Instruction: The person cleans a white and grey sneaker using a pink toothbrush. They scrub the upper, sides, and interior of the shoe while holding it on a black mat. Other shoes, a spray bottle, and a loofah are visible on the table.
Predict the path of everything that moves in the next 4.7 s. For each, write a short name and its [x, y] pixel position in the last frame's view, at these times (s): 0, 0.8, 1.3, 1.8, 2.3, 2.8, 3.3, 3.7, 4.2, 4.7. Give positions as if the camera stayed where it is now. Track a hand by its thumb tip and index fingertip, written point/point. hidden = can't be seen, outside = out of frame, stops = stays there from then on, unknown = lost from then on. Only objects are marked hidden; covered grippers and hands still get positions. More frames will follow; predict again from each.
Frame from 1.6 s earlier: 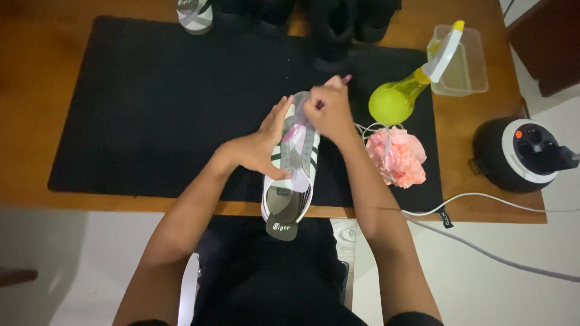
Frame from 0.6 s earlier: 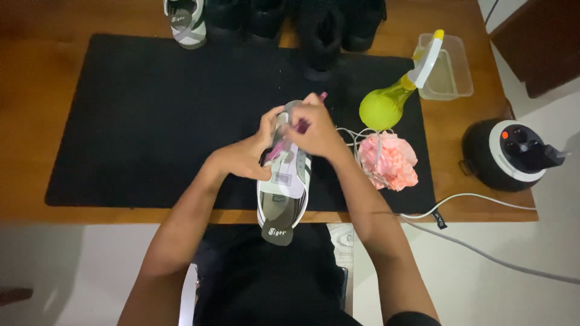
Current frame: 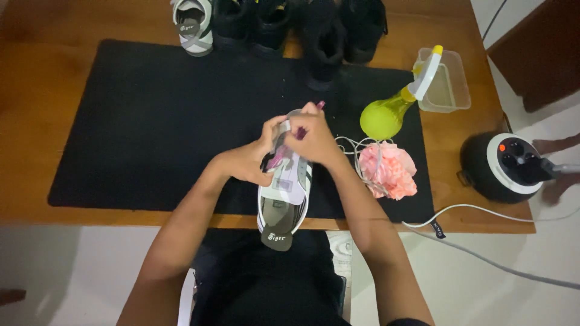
white and grey unlaced sneaker: [286, 177] [288, 174] [288, 175] [286, 175] [286, 175] [286, 175] [288, 169] [283, 153] [279, 151] [278, 147]
pink toothbrush: [297, 136] [301, 134] [328, 130] [317, 139] [310, 145] [320, 135] [316, 135] [323, 120] [315, 130] [318, 121]
left hand: [275, 181]/[290, 117] [277, 178]/[289, 117] [283, 160]/[281, 121] outside outside [361, 280]/[343, 281] [314, 218]/[305, 178] [289, 184]/[293, 144] [290, 161]/[289, 122] [283, 158]/[282, 124]
right hand: [288, 136]/[298, 136] [290, 140]/[300, 139] [314, 130]/[323, 129] [305, 137]/[314, 139] [301, 144]/[310, 145] [305, 137]/[314, 137] [300, 141]/[311, 139] [315, 112]/[323, 122] [307, 121]/[316, 125] [310, 112]/[319, 119]

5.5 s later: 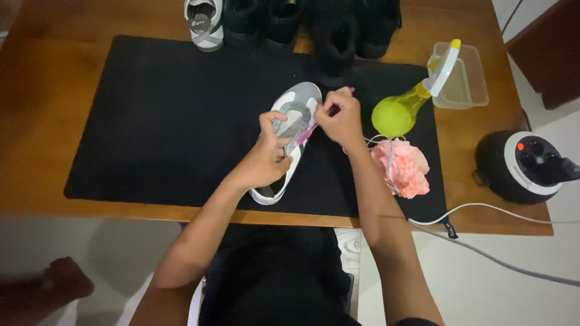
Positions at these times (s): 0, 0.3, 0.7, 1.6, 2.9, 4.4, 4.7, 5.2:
pink toothbrush: [325, 116] [326, 117] [321, 119] [323, 116] [317, 123] [323, 118] [322, 117] [314, 128]

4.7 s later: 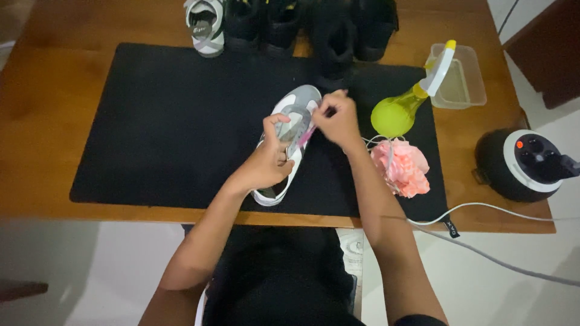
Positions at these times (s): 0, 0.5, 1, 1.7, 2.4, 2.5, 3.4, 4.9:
pink toothbrush: [322, 119] [314, 130] [322, 120] [319, 120] [324, 115] [314, 127] [308, 126] [325, 110]
left hand: [291, 163]/[290, 125] [291, 163]/[291, 117] [291, 166]/[291, 118] [294, 163]/[295, 115] [292, 162]/[293, 116] stops

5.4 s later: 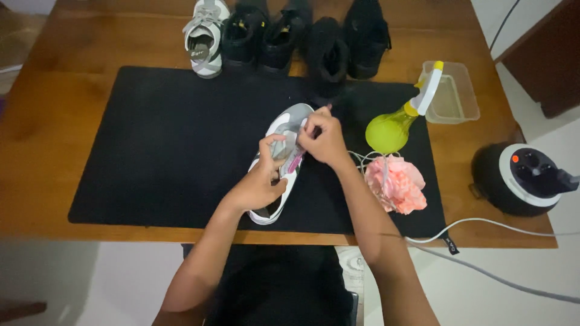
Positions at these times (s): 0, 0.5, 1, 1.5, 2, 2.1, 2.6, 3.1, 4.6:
pink toothbrush: [309, 139] [318, 133] [318, 129] [313, 139] [318, 132] [312, 140] [317, 131] [308, 139] [319, 139]

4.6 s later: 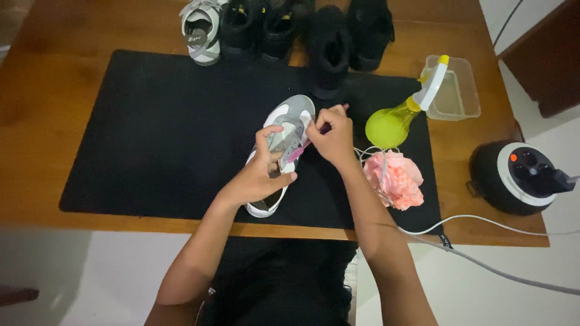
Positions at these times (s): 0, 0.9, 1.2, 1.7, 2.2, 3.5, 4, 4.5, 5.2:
left hand: [294, 175]/[285, 129] [283, 176]/[285, 129] [282, 176]/[288, 135] [279, 173]/[285, 129] [279, 175]/[284, 130] [279, 175]/[282, 126] [278, 177]/[283, 130] stops

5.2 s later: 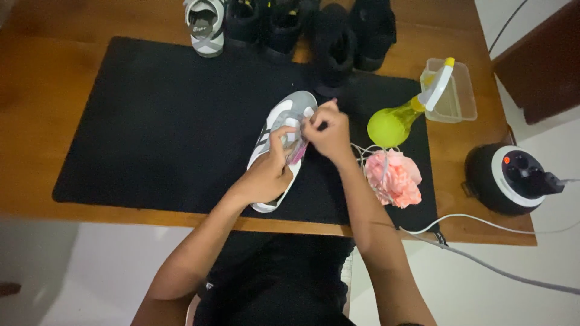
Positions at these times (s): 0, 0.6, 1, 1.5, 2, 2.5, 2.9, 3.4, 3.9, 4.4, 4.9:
pink toothbrush: [314, 131] [317, 128] [327, 124] [311, 135] [318, 133] [335, 115] [333, 112] [327, 106] [325, 102] [317, 105] [312, 110]
left hand: [287, 173]/[295, 132] [287, 170]/[294, 129] [287, 171]/[294, 130] [288, 171]/[295, 128] [290, 169]/[298, 130] [291, 122]/[300, 88] [281, 133]/[294, 111] [278, 133]/[288, 114] [268, 127]/[284, 114] [269, 126]/[281, 113] [276, 130]/[282, 115]
right hand: [306, 119]/[318, 130] [310, 115]/[322, 128] [319, 112]/[328, 123] [305, 120]/[317, 131] [309, 118]/[322, 128] [335, 103]/[334, 115] [319, 109]/[327, 116] [312, 106]/[319, 111] [303, 107]/[311, 111] [298, 111]/[305, 114] [295, 112]/[304, 116]

